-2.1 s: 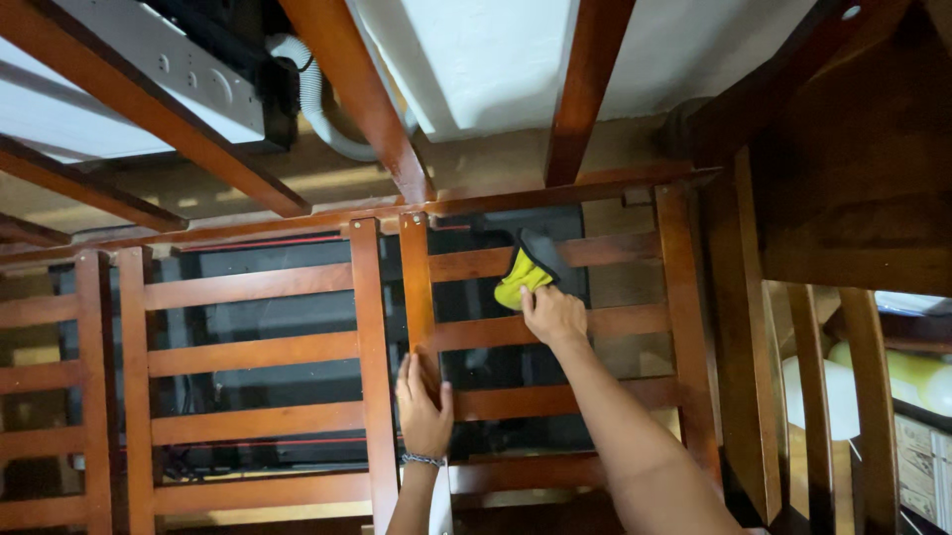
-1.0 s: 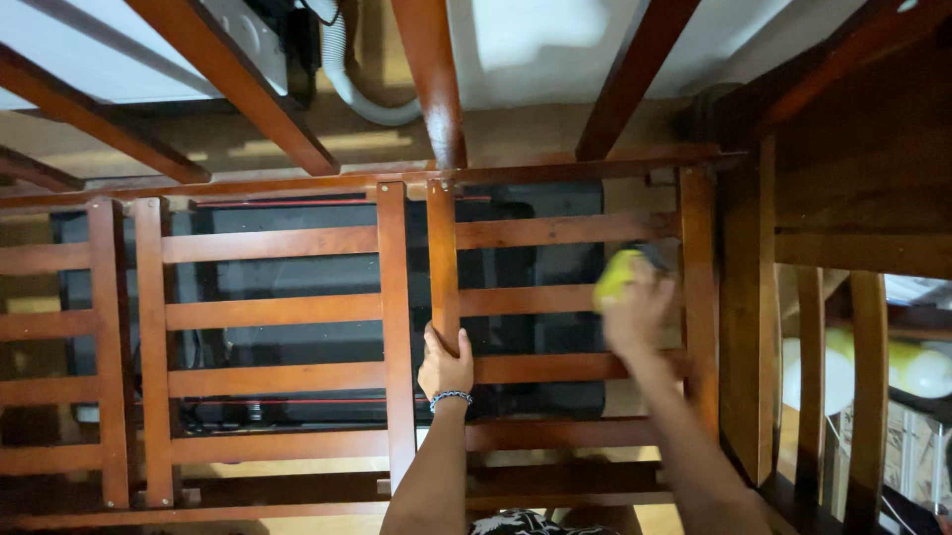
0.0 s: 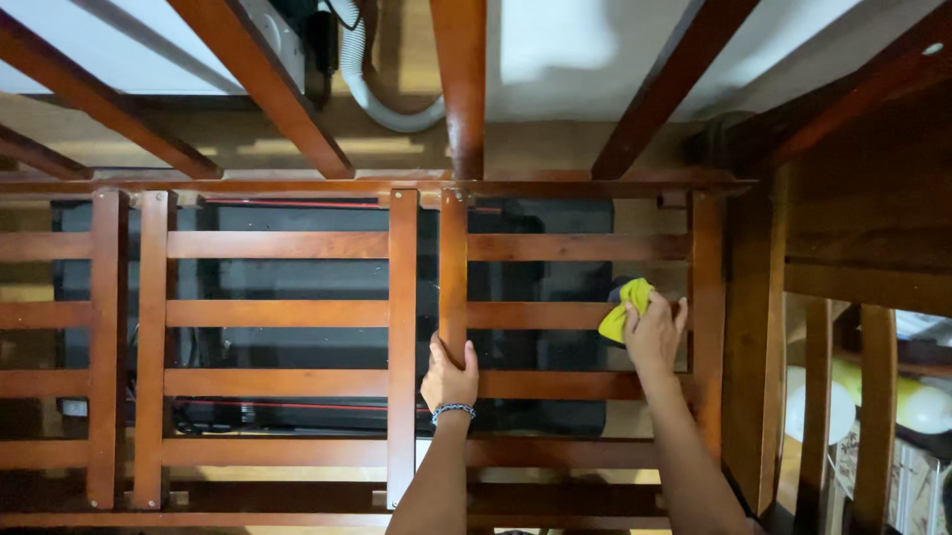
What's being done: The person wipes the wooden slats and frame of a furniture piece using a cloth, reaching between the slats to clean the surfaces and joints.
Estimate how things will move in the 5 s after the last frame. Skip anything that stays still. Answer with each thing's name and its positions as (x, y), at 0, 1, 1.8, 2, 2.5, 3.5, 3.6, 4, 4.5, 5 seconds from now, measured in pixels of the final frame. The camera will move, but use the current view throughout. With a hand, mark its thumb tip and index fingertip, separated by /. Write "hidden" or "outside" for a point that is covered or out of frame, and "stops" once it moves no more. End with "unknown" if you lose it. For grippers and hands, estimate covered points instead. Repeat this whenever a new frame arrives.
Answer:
yellow and gray cleaning cloth: (626, 308) (610, 312) (611, 309) (613, 307) (611, 304) (445, 304) (436, 298) (436, 259) (444, 214) (389, 209)
left hand: (468, 344)/(431, 330) (452, 341)/(435, 323) (452, 339)/(433, 324) (454, 339)/(433, 325) (454, 337)/(434, 321) (457, 341)/(439, 324) (456, 343)/(440, 325) (391, 359)/(387, 334) (321, 334)/(287, 297) (317, 336)/(284, 295)
right hand: (627, 303)/(641, 292) (621, 288)/(624, 293) (623, 283)/(625, 287) (625, 284)/(627, 287) (625, 281)/(626, 284) (461, 316)/(452, 295) (445, 308)/(424, 281) (435, 269)/(427, 235) (430, 223)/(438, 190) (395, 220)/(388, 195)

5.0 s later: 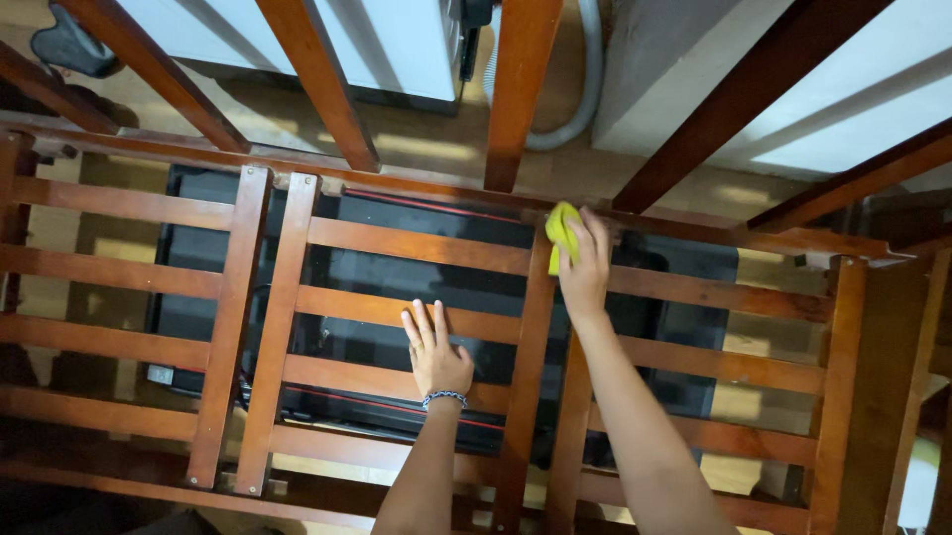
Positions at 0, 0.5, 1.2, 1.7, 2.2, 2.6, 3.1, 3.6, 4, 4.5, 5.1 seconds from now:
yellow and gray cleaning cloth: (564, 235) (531, 294) (521, 210) (559, 198) (526, 221) outside (492, 198) (594, 218) (601, 222) (666, 245) (635, 244)
right hand: (564, 246)/(569, 221) (550, 288)/(537, 273) (532, 206)/(538, 194) (561, 201)/(572, 198) (529, 227)/(532, 195) outside (515, 212)/(491, 199) (590, 219)/(595, 226) (589, 225)/(619, 204) (662, 248)/(701, 238) (638, 254)/(641, 240)

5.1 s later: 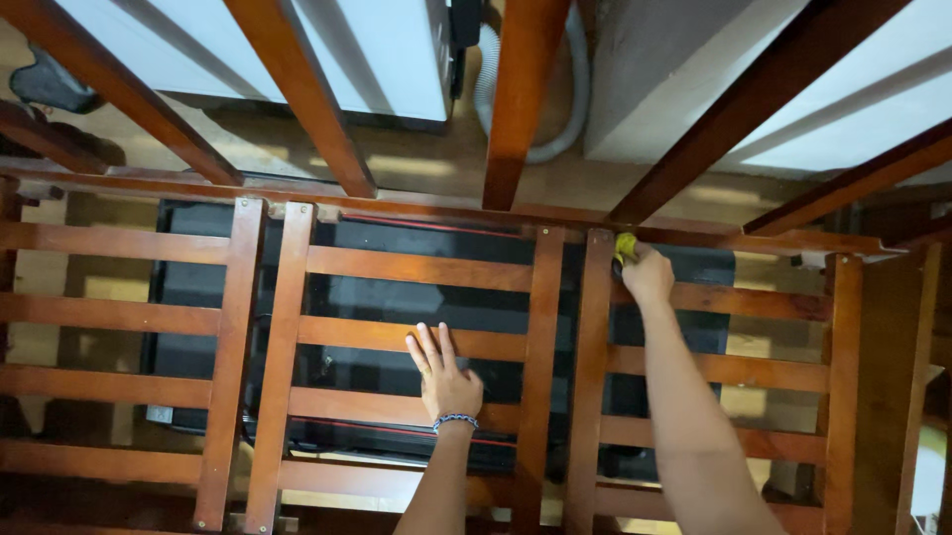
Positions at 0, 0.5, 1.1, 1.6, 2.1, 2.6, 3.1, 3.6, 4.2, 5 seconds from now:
yellow and gray cleaning cloth: (625, 250) (620, 258) (597, 242) (563, 249) (534, 293) (524, 394) (520, 493) (716, 365) (691, 374) (697, 385)
right hand: (628, 260)/(630, 245) (629, 261)/(630, 251) (574, 256)/(577, 242) (581, 259)/(564, 241) (550, 318)/(531, 289) (538, 413)/(522, 388) (537, 510)/(523, 480) (765, 404)/(737, 358) (698, 355)/(685, 337) (735, 346)/(724, 355)

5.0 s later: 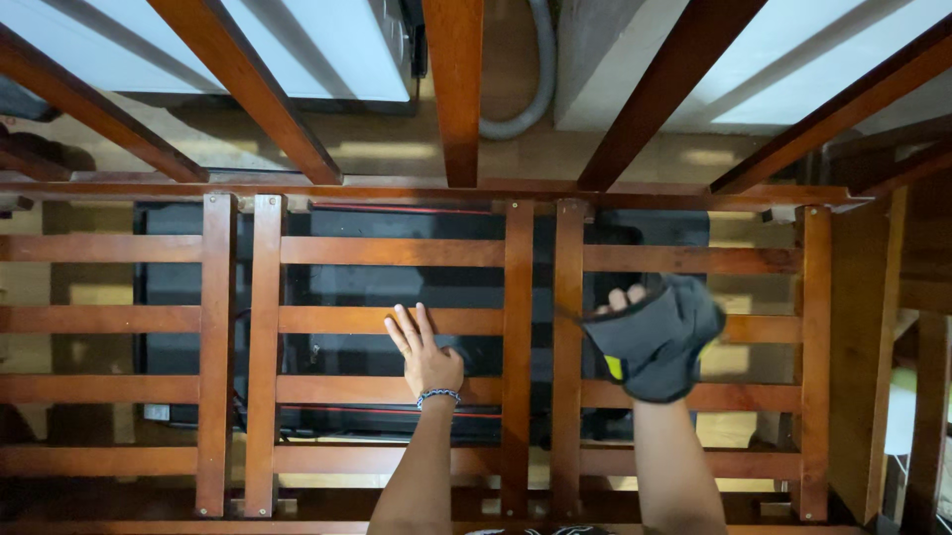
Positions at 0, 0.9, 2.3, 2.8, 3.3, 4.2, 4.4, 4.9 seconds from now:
yellow and gray cleaning cloth: (657, 337) (596, 290) (504, 396) stops
left hand: (443, 349)/(417, 302) (444, 351)/(418, 304) (446, 352)/(416, 307) (374, 369)/(335, 341) (280, 369)/(246, 370) (280, 365)/(246, 358) (282, 366)/(247, 357) (287, 365)/(253, 355)
right hand: (693, 296)/(681, 305) (604, 245)/(584, 232) (497, 421)/(529, 384) (495, 423)/(525, 386) (495, 424)/(522, 385) (500, 420)/(524, 388) stops

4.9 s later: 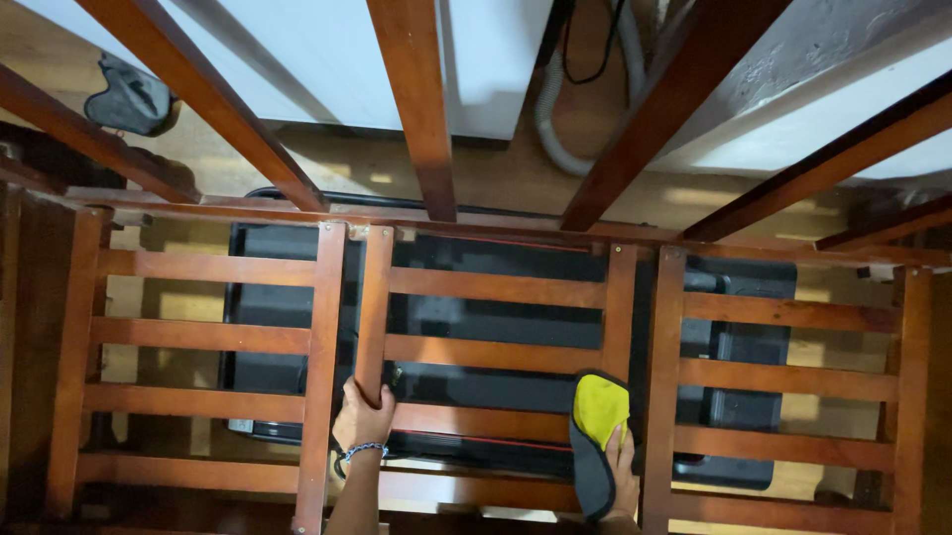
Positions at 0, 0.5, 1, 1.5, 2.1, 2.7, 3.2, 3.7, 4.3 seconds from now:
yellow and gray cleaning cloth: (598, 435) (593, 437) (596, 433) (597, 436) (596, 431) (452, 415) (508, 406) (609, 385) (610, 379)
left hand: (386, 387)/(352, 375) (386, 387)/(353, 374) (387, 385)/(352, 372) (376, 382)/(356, 370) (372, 381)/(350, 371) (370, 386)/(358, 372) (367, 382)/(354, 368) (362, 378)/(348, 367) (361, 377)/(347, 365)
right hand: (592, 450)/(622, 421) (590, 457)/(615, 423) (589, 458)/(623, 421) (596, 458)/(604, 425) (613, 439)/(620, 413) (411, 412)/(405, 399) (537, 410)/(530, 394) (583, 400)/(611, 377) (587, 394)/(632, 371)

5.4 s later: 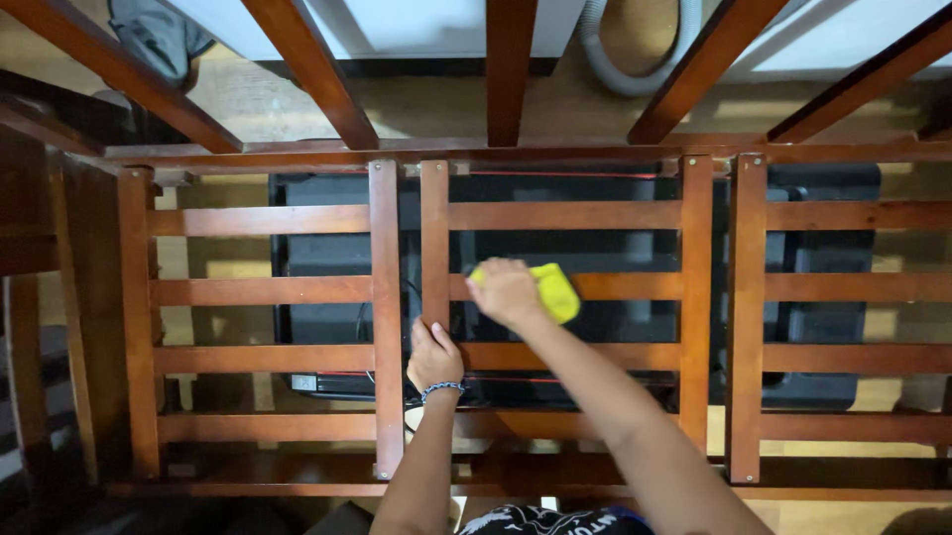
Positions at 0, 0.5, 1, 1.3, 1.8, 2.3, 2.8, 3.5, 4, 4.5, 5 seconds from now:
yellow and gray cleaning cloth: (543, 291) (575, 257) (610, 228) (528, 208) (513, 214) (513, 201) (495, 180) (457, 186) (564, 210) (523, 188) (613, 183)
right hand: (468, 284)/(486, 276) (597, 247)/(589, 262) (584, 225)/(596, 189) (529, 167)/(542, 158) (492, 188)/(471, 170) (482, 187)/(464, 174) (477, 174)/(492, 117) (442, 174)/(435, 125) (579, 168)/(584, 169) (525, 175)/(547, 137) (616, 188)/(628, 162)

